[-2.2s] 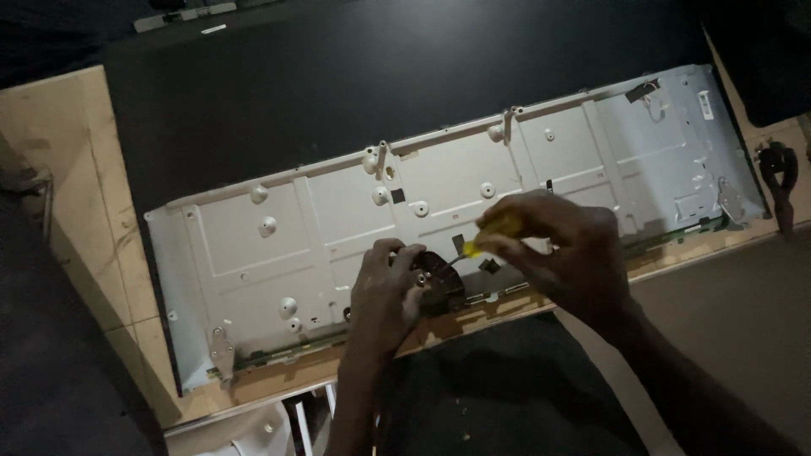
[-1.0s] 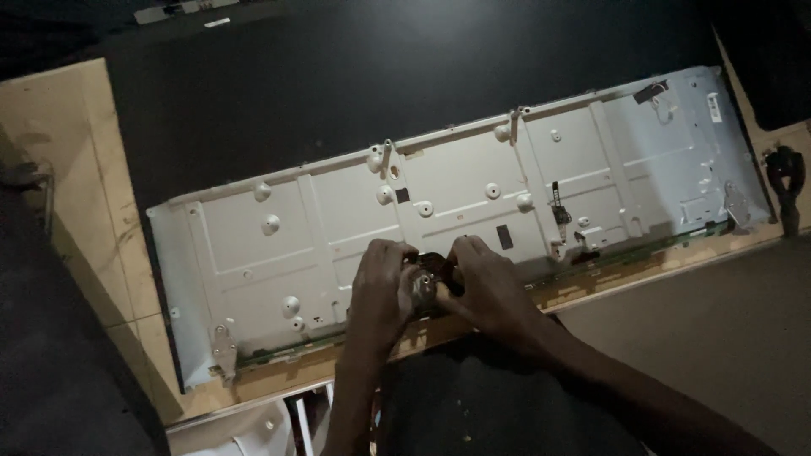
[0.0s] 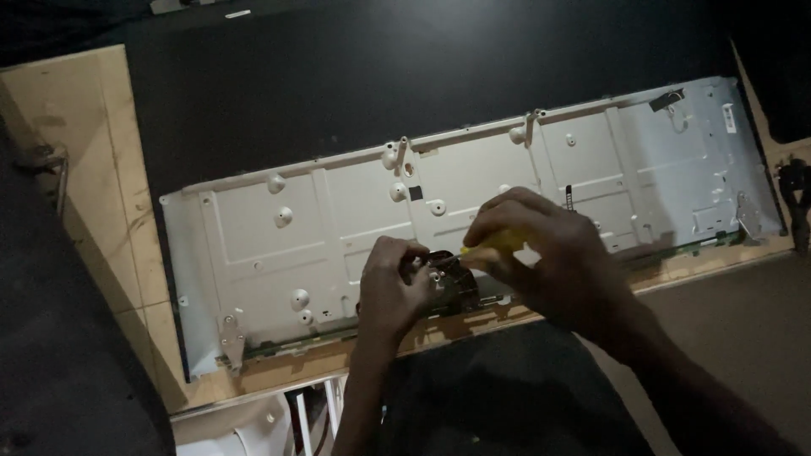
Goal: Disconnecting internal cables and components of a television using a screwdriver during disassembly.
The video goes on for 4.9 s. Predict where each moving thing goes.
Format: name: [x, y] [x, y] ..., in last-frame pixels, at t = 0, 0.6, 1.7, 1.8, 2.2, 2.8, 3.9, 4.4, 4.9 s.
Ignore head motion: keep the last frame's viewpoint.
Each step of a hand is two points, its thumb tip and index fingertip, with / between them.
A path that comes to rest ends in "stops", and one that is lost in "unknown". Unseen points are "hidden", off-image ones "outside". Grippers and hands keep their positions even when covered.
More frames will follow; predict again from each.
yellow-handled screwdriver: [492, 244] [492, 241] [486, 248] [483, 274] [465, 271] [436, 248] [452, 255] [400, 261] [370, 259]
curved black plastic bracket: [456, 276] [459, 276] [457, 278] [441, 259] [446, 266] [459, 283] [459, 283] [459, 283] [450, 263]
left hand: [424, 273]/[427, 256] [424, 272]/[430, 256] [424, 272]/[429, 259] [422, 273]/[428, 258] [437, 277]/[446, 241] [439, 269]/[441, 239] [433, 268]/[457, 223] [442, 278]/[429, 245] [421, 269]/[397, 244]
right hand: [479, 263]/[473, 239] [466, 258]/[473, 238] [467, 261]/[469, 248] [475, 304]/[453, 278] [465, 296]/[438, 264] [455, 269]/[434, 251] [454, 269]/[442, 243] [460, 290]/[456, 242] [444, 290]/[447, 247]

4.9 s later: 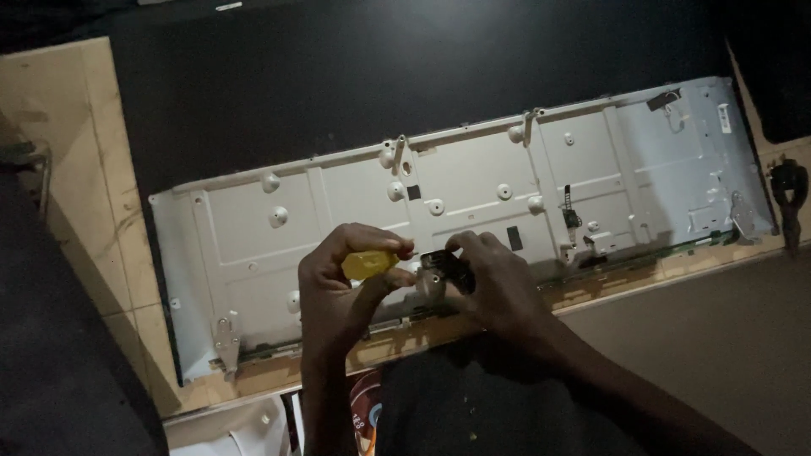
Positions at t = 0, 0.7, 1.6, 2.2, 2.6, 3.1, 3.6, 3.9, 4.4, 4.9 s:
yellow-handled screwdriver: [370, 265] [351, 226] [412, 207] [438, 180] [445, 155] [444, 163] [441, 162] [444, 166] [465, 168] [531, 176]
curved black plastic bracket: [452, 269] [483, 241] [492, 211] [508, 188] [513, 171] [489, 188] [509, 160] [506, 150] [498, 159] [519, 162]
left hand: [422, 274]/[397, 249] [389, 230]/[392, 238] [451, 213]/[444, 210] [470, 185]/[465, 181] [467, 170]/[466, 163] [456, 178]/[458, 163] [457, 176]/[455, 160] [461, 184]/[455, 171] [467, 193]/[458, 188] [543, 201]/[545, 193]
right hand: [442, 292]/[445, 248] [475, 262]/[478, 221] [487, 237]/[472, 203] [501, 200]/[489, 182] [499, 180]/[488, 162] [487, 193]/[490, 191] [504, 165]/[497, 155] [506, 157]/[508, 137] [485, 197]/[484, 186] [554, 178]/[529, 183]

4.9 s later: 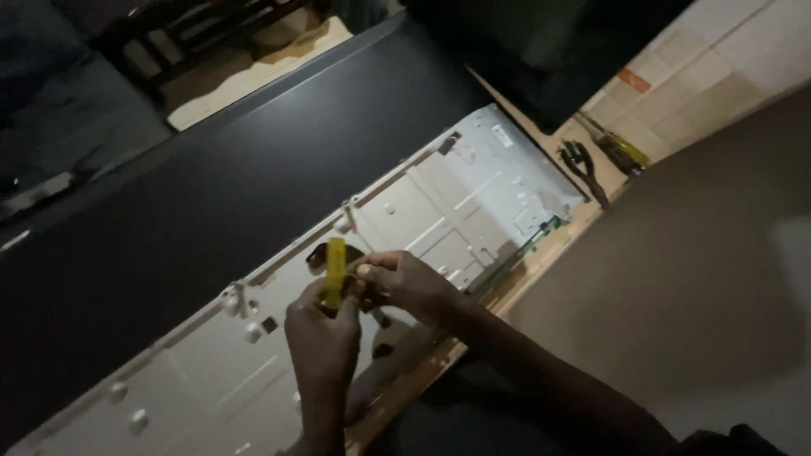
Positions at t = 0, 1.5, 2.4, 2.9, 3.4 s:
yellow-handled screwdriver: [335, 279] [394, 283] [330, 325] [338, 251] [12, 408]
curved black plastic bracket: [340, 256] [331, 263] [331, 263] [343, 274] [37, 371]
left hand: [354, 295]/[356, 285] [430, 278]/[414, 279] [360, 315]/[350, 313] [332, 264]/[336, 242] [47, 410]/[11, 411]
right hand: [357, 269]/[344, 280] [554, 135]/[545, 139] [588, 146]/[588, 143] [524, 208]/[515, 216] [414, 213]/[405, 208]

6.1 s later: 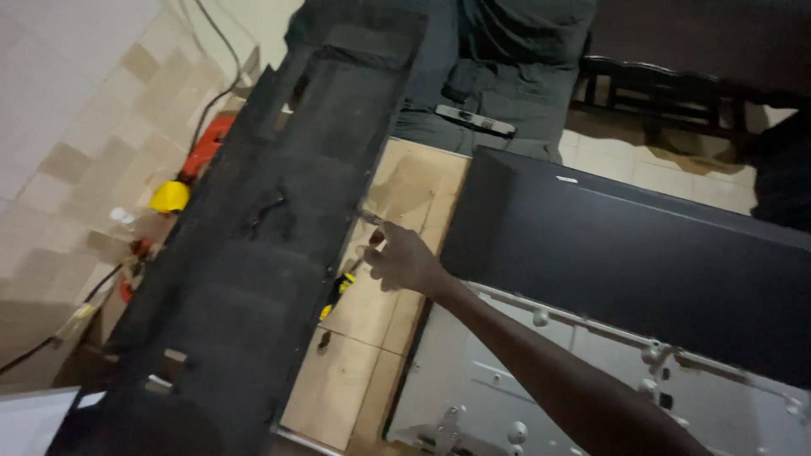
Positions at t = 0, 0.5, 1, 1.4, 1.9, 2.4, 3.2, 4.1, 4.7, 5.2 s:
yellow-handled screwdriver: hidden [418, 414] outside outside outside outside outside outside outside outside
right hand: [364, 247]/[368, 231] outside/[808, 383] outside outside unknown

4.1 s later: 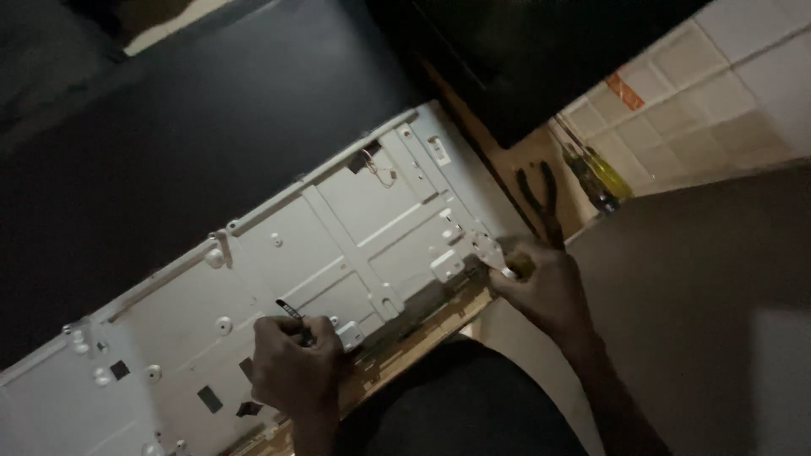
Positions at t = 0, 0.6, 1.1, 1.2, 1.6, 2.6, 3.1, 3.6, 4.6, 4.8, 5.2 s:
yellow-handled screwdriver: [520, 263] [422, 349] outside [295, 448] [262, 452] hidden hidden hidden [365, 358] [359, 357] [361, 351]
flat silver metal bracket: [489, 252] [446, 313] [196, 426] [141, 411] outside outside outside hidden hidden hidden hidden
small white clip: hidden hidden hidden [254, 412] [234, 435] hidden hidden [350, 318] [332, 347] stops
left hand: [307, 324]/[294, 329] [302, 356]/[286, 342] [182, 403]/[208, 407] [130, 401]/[170, 406] [56, 417]/[89, 412] outside outside outside [34, 346]/[28, 343] stops
right hand: [494, 276]/[504, 271] [429, 314]/[429, 300] outside/[258, 414] outside/[252, 413] outside/[236, 423] unknown

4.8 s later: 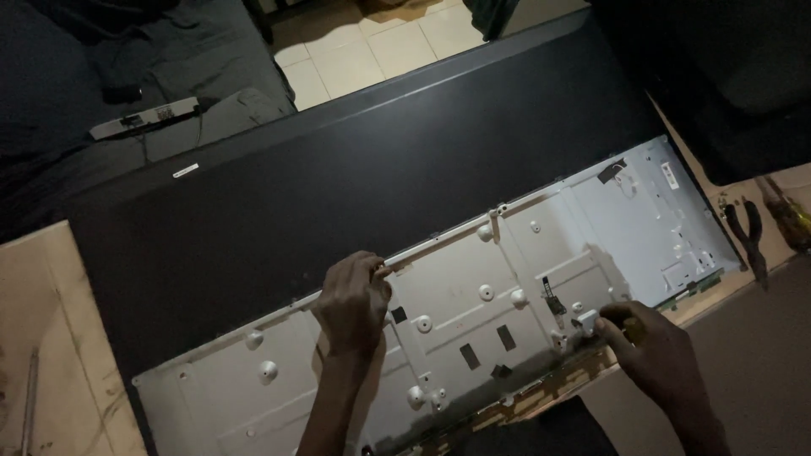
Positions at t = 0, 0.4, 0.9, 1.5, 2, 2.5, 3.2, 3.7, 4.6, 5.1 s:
yellow-handled screwdriver: [630, 327] [630, 322] [631, 329] [663, 346] [670, 362] hidden hidden [568, 415] outside outside
small white clip: [587, 320] [587, 320] [587, 320] [620, 339] [652, 358] hidden hidden hidden hidden hidden
left hand: [375, 265]/[379, 264] [371, 271]/[380, 265] [384, 272]/[378, 267] [374, 269]/[377, 269] [387, 270]/[380, 270] [333, 441]/[327, 423] outside outside outside outside
right hand: [600, 324]/[600, 318] [597, 323]/[602, 317] [597, 326]/[602, 318] [623, 341]/[630, 333] [626, 354]/[628, 341] [501, 444]/[481, 418] [500, 412]/[480, 403] [573, 448]/[544, 424] outside outside

